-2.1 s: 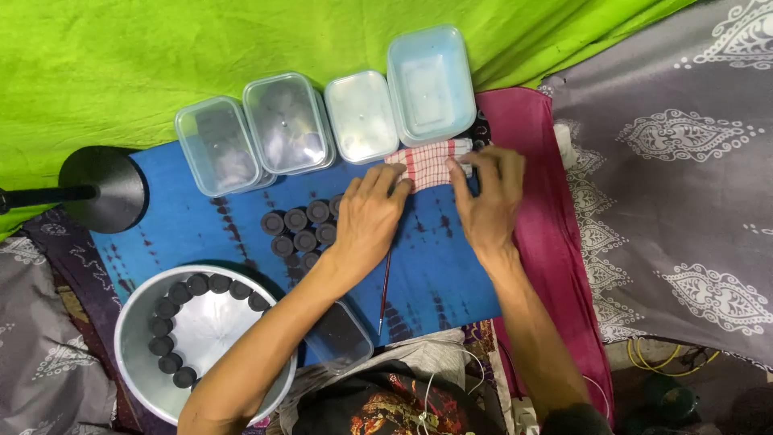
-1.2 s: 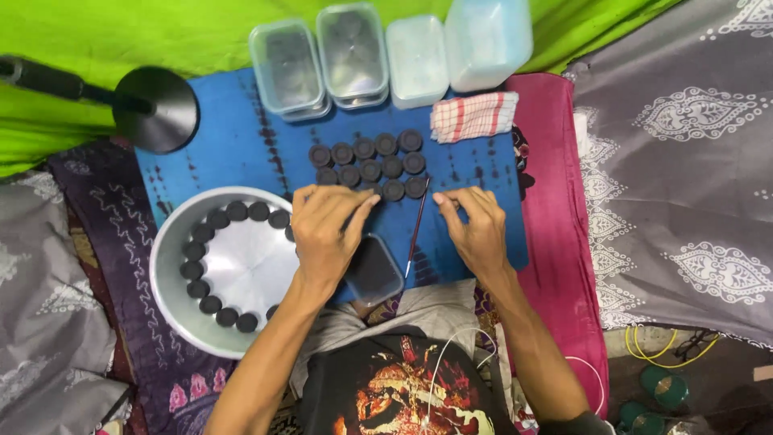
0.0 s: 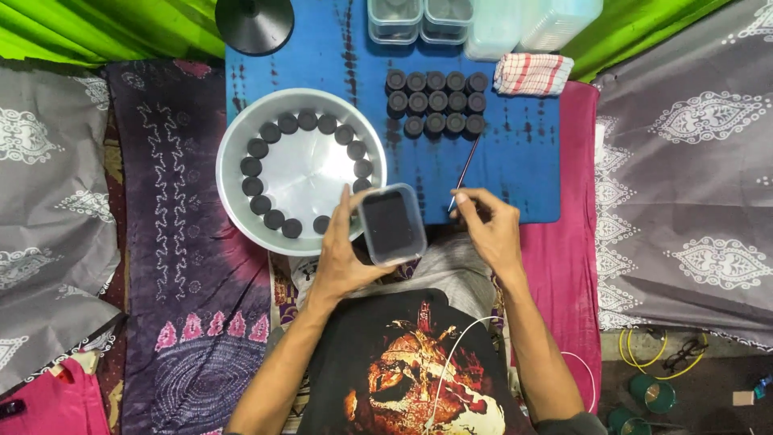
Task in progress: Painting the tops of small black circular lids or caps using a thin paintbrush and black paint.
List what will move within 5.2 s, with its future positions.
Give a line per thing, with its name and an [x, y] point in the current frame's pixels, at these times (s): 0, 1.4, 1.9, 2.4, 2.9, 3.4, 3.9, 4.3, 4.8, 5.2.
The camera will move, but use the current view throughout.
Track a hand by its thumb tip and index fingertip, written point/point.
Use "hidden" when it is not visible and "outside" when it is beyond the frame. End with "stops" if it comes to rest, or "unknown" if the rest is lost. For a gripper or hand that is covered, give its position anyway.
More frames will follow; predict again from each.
thin red-brown paintbrush: [465, 170] [462, 181] [453, 191] [453, 166] [469, 159] [496, 116] [483, 110] [478, 107] [486, 107] [485, 146]
small clear tub with black contents: [391, 225] [398, 220] [417, 208] [422, 188] stops
small black round cap: [413, 126] [413, 126] [413, 126] [413, 126] [413, 126] [413, 126] [413, 126] [413, 126] [408, 102] [419, 114]
left hand: [403, 260]/[345, 184] [405, 252]/[373, 192] [412, 239]/[394, 183] [407, 226]/[408, 171] [421, 221]/[399, 165] [405, 144]/[393, 125] [403, 141]/[392, 120] [405, 137]/[394, 118] [403, 135]/[395, 114] [417, 158]/[409, 127]
right hand: [460, 199]/[450, 195] [456, 200]/[448, 183] [439, 209]/[439, 189] [443, 189]/[441, 178] [454, 175]/[452, 168] [462, 144]/[486, 115] [459, 135]/[480, 119] [457, 132]/[478, 119] [454, 135]/[488, 110] [458, 152]/[456, 147]

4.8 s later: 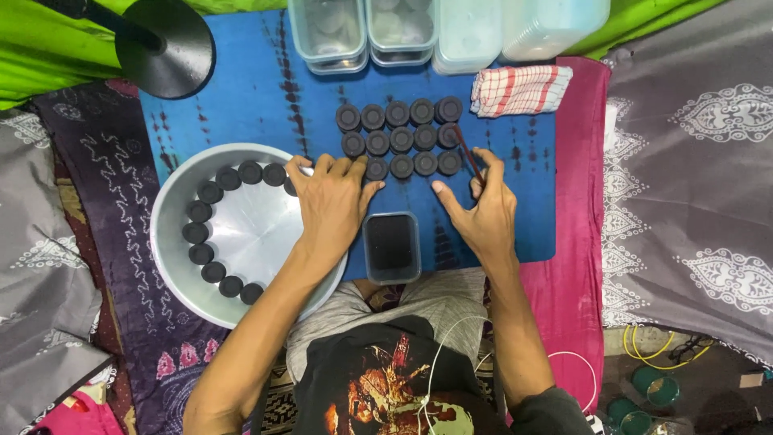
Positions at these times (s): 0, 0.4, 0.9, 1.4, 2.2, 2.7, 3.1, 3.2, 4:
thin red-brown paintbrush: [471, 162] [469, 220] [431, 252] [479, 255] [476, 276] [474, 268] [476, 263] [475, 265] [473, 273]
small black round cap: [376, 169] [385, 212] [397, 268] [386, 285] stops
left hand: [378, 182]/[367, 159] [391, 229]/[380, 197] [403, 276]/[396, 248] [393, 292]/[386, 264] [402, 298]/[390, 274] [400, 298]/[387, 272] [399, 299]/[393, 276] [400, 299]/[392, 275] [399, 296]/[387, 275]
right hand: [437, 182]/[475, 153] [440, 211]/[438, 205] [405, 258]/[404, 263] [455, 249]/[447, 253] [416, 276]/[430, 276] [418, 266]/[426, 263] [428, 262]/[433, 263] stops

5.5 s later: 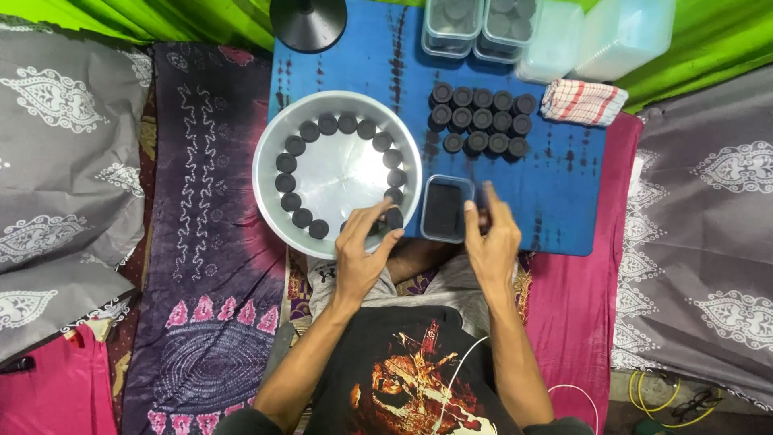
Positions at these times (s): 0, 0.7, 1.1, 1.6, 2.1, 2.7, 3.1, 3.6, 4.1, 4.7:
thin red-brown paintbrush: [484, 208] [404, 227] [411, 219] [405, 220] [487, 194] [463, 196] [503, 196] [488, 213] [482, 218] [479, 209]
small black round cap: [394, 219] [340, 216] [337, 222] [327, 229] [354, 226] [388, 222] [375, 225] [399, 230] [405, 229] [404, 221]
left hand: [404, 229]/[391, 198] [350, 222]/[337, 199] [347, 227]/[334, 209] [340, 233]/[325, 216] [411, 241]/[399, 215] [398, 233]/[381, 214] [383, 234]/[376, 216] [408, 242]/[398, 214] [413, 239]/[407, 215] [414, 232]/[406, 207]
right hand: [468, 206]/[483, 184] [406, 235]/[402, 219] [401, 230]/[398, 213] [389, 232]/[386, 219] [465, 206]/[478, 181] [449, 210]/[452, 184] [484, 197]/[457, 210] [439, 225]/[446, 219] [424, 220]/[437, 220] [422, 216]/[430, 213]

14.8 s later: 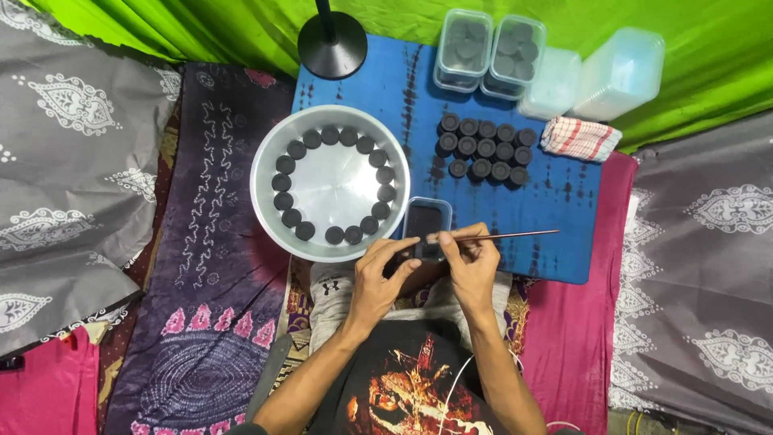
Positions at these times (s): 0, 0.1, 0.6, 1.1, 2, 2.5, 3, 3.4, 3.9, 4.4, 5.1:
thin red-brown paintbrush: [494, 237] [490, 236] [490, 240] [491, 247] [491, 248] [492, 250] [493, 245] [490, 241] [491, 243] [490, 246] [487, 253]

